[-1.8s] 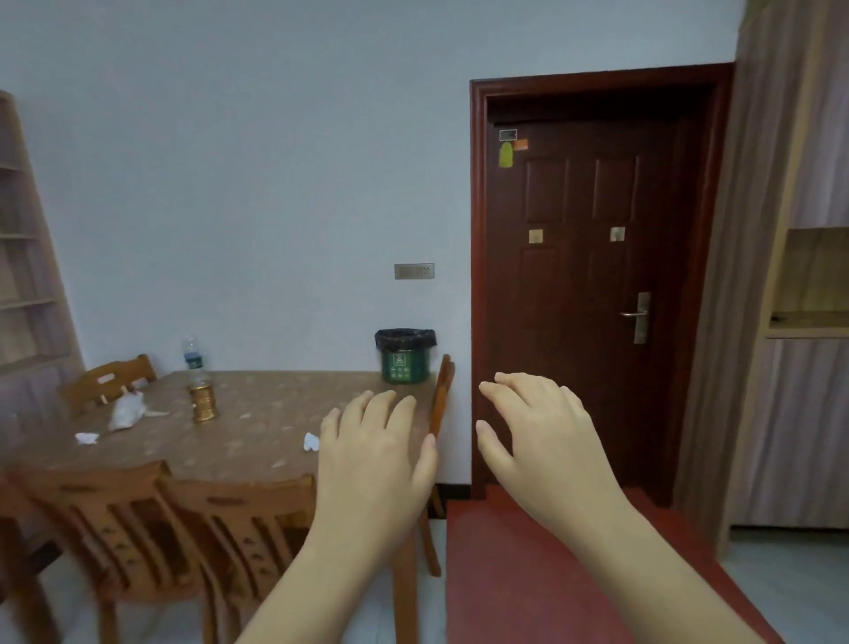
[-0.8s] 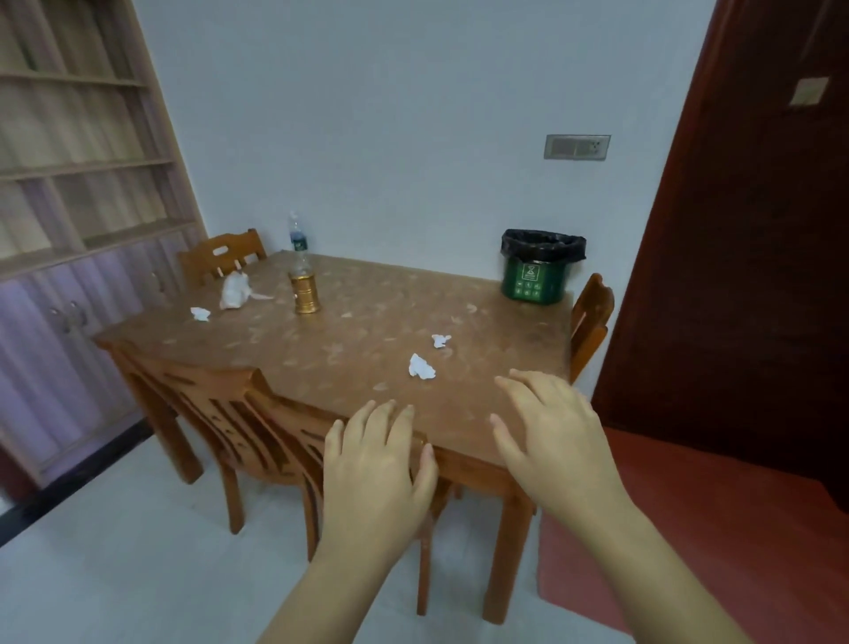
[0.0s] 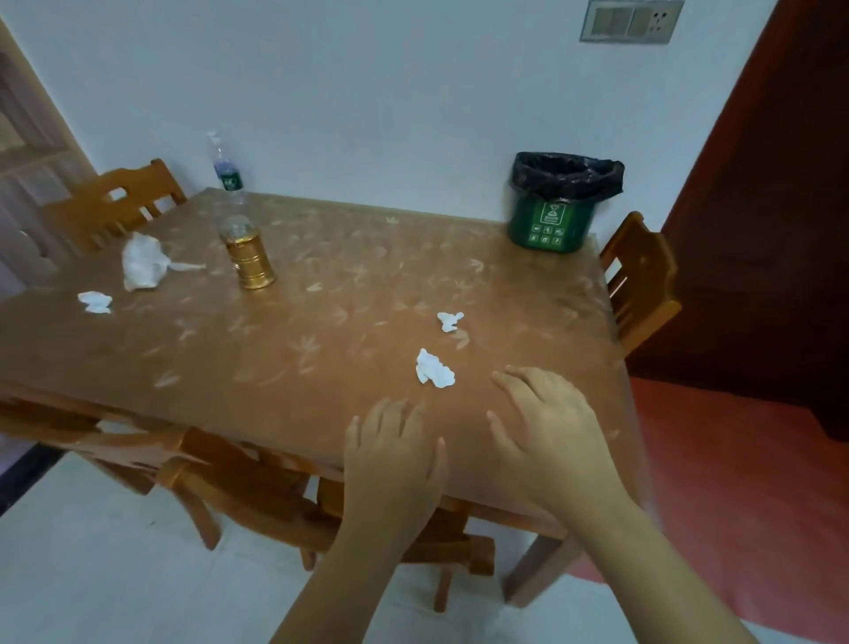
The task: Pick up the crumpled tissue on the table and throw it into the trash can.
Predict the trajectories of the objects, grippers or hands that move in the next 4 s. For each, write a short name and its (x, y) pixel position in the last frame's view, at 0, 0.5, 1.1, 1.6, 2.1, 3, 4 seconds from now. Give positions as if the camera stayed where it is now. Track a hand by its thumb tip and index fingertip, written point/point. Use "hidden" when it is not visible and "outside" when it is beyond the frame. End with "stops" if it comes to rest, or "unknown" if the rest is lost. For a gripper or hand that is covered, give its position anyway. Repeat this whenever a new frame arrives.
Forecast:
crumpled white tissue: (434, 370) (434, 370) (434, 370) (436, 367) (425, 363) (460, 350) (733, 397)
small crumpled white tissue: (450, 320) (450, 320) (450, 320) (450, 320) (444, 322) (494, 326) (819, 388)
left hand: (437, 438)/(423, 416) (456, 362)/(442, 342) (452, 358)/(437, 354) (441, 369)/(432, 368) (425, 367)/(423, 365) (459, 357)/(466, 342) (738, 403)/(741, 387)
right hand: (493, 410)/(496, 381) (495, 335)/(493, 325) (468, 339)/(466, 325) (451, 332)/(449, 315) (444, 331)/(439, 320) (487, 329)/(485, 323) (797, 387)/(801, 379)

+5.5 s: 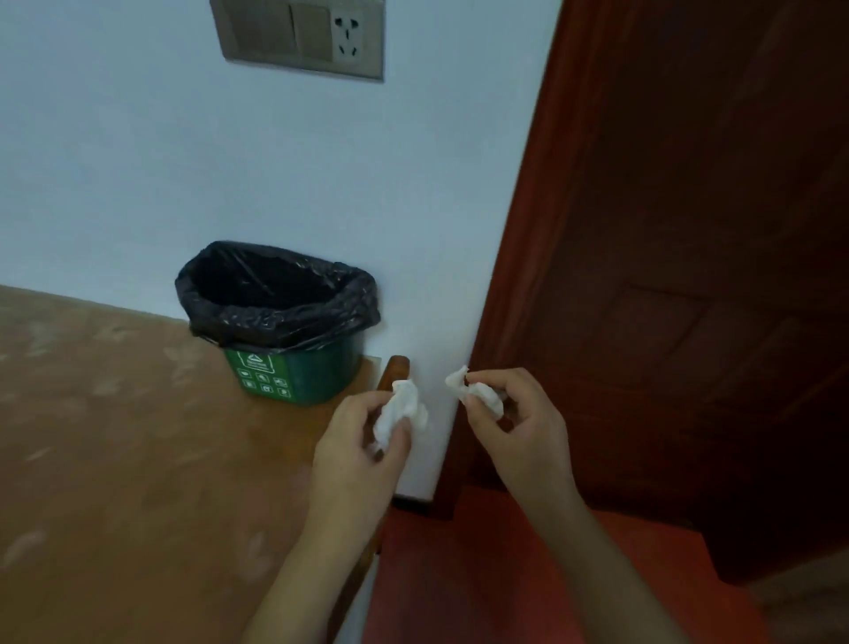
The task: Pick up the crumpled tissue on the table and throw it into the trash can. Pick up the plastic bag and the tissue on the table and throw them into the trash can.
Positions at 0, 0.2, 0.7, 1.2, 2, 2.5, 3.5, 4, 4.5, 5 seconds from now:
crumpled white tissue: (401, 413) (354, 374) (287, 281) (291, 306) hidden hidden hidden hidden hidden hidden
small crumpled white tissue: (475, 392) (420, 345) (348, 260) (324, 267) hidden hidden hidden hidden hidden hidden
left hand: (404, 419)/(406, 401) (355, 378)/(356, 359) (288, 283)/(276, 271) (284, 290)/(257, 286) (232, 430)/(188, 435) unknown
right hand: (464, 395)/(461, 381) (409, 352)/(407, 336) (344, 268)/(338, 253) (317, 276)/(311, 261) (254, 387)/(226, 374) outside unknown

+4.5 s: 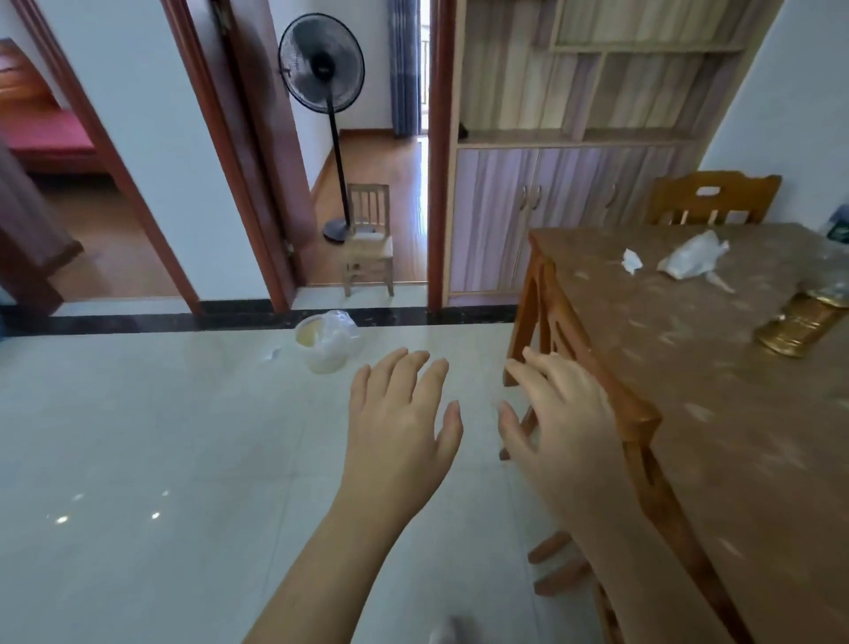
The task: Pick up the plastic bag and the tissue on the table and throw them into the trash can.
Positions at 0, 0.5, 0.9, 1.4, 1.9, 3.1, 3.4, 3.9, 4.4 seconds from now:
left hand: (449, 400)/(437, 368) (469, 247)/(464, 234) (446, 173)/(448, 169) (511, 155)/(513, 153) (593, 152)/(600, 152) (633, 259)/(649, 259) (623, 265)/(634, 264) (628, 263)/(634, 264) (634, 249)/(639, 247)
right hand: (501, 403)/(512, 369) (491, 242)/(505, 238) (465, 173)/(478, 170) (524, 161)/(535, 155) (605, 158)/(619, 160) (671, 233)/(693, 238) (669, 250)/(692, 250) (677, 263)/(694, 259) (674, 258)/(687, 255)

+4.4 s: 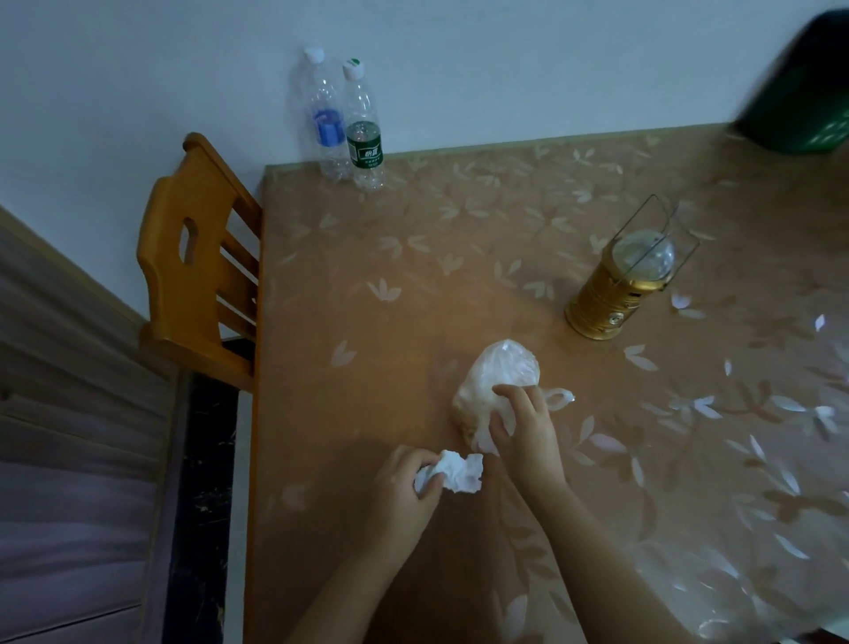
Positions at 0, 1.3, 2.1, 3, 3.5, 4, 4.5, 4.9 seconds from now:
crumpled white tissue: (451, 471) outside hidden hidden outside outside outside outside
translucent white plastic bag: (499, 389) outside hidden hidden hidden outside outside outside
left hand: (439, 475)/(441, 466) outside unknown
right hand: (496, 412)/(494, 388) outside unknown

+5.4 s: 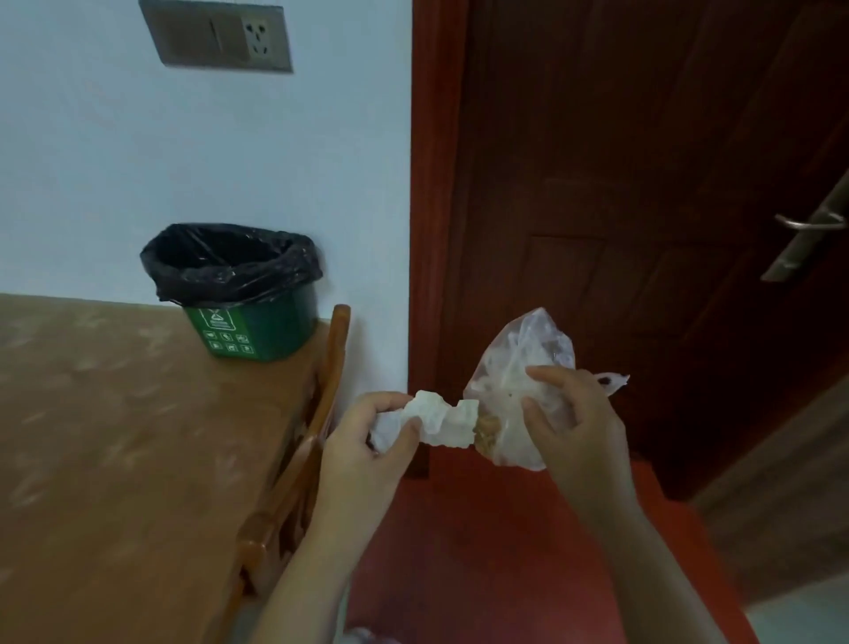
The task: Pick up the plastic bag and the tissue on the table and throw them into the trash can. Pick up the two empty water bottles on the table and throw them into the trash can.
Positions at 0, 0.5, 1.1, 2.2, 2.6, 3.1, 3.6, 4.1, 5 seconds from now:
crumpled white tissue: (430, 422) (279, 285) (210, 243) (240, 263) (243, 258) hidden hidden hidden hidden
translucent white plastic bag: (521, 389) (341, 248) (249, 202) hidden hidden hidden hidden hidden hidden
left hand: (419, 417)/(417, 405) (270, 285)/(266, 277) (200, 251)/(199, 238) (236, 258)/(223, 253) (230, 255)/(212, 261) (180, 336)/(147, 343) outside unknown
right hand: (521, 402)/(523, 370) (347, 257)/(338, 235) (255, 210)/(241, 192) (283, 246)/(276, 247) (275, 246)/(267, 244) (203, 297)/(183, 296) (166, 614)/(98, 628) unknown

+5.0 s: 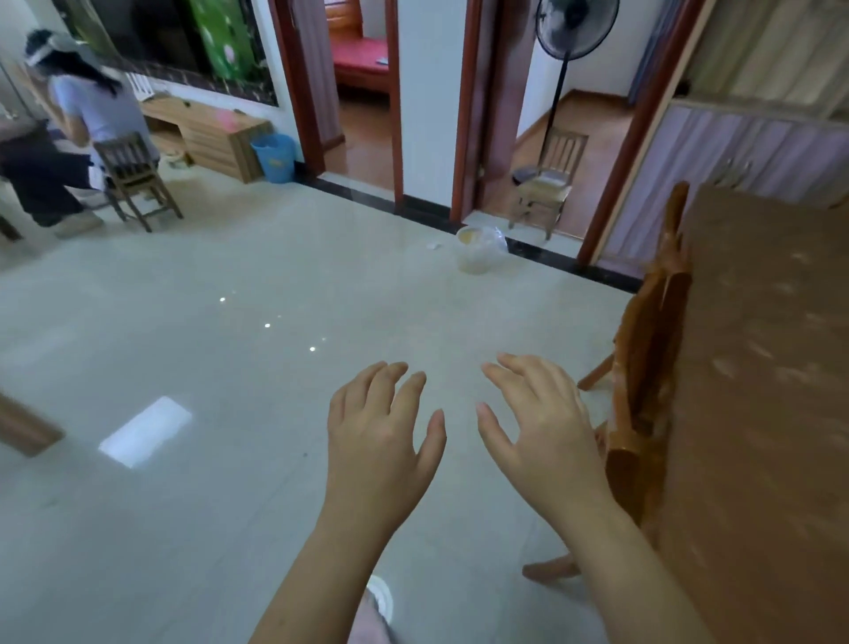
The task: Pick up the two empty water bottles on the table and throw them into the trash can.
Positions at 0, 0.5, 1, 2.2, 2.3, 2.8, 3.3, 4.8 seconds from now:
left hand: (431, 406)/(413, 380) (433, 217)/(430, 208) (568, 149)/(566, 152) (649, 84)/(651, 86) (670, 81)/(672, 83) (742, 79)/(745, 81) (802, 71)/(810, 73) outside
right hand: (483, 400)/(487, 369) (463, 224)/(476, 219) (597, 153)/(610, 157) (669, 89)/(679, 90) (690, 85)/(699, 85) (760, 81)/(771, 84) (815, 71)/(830, 75) outside

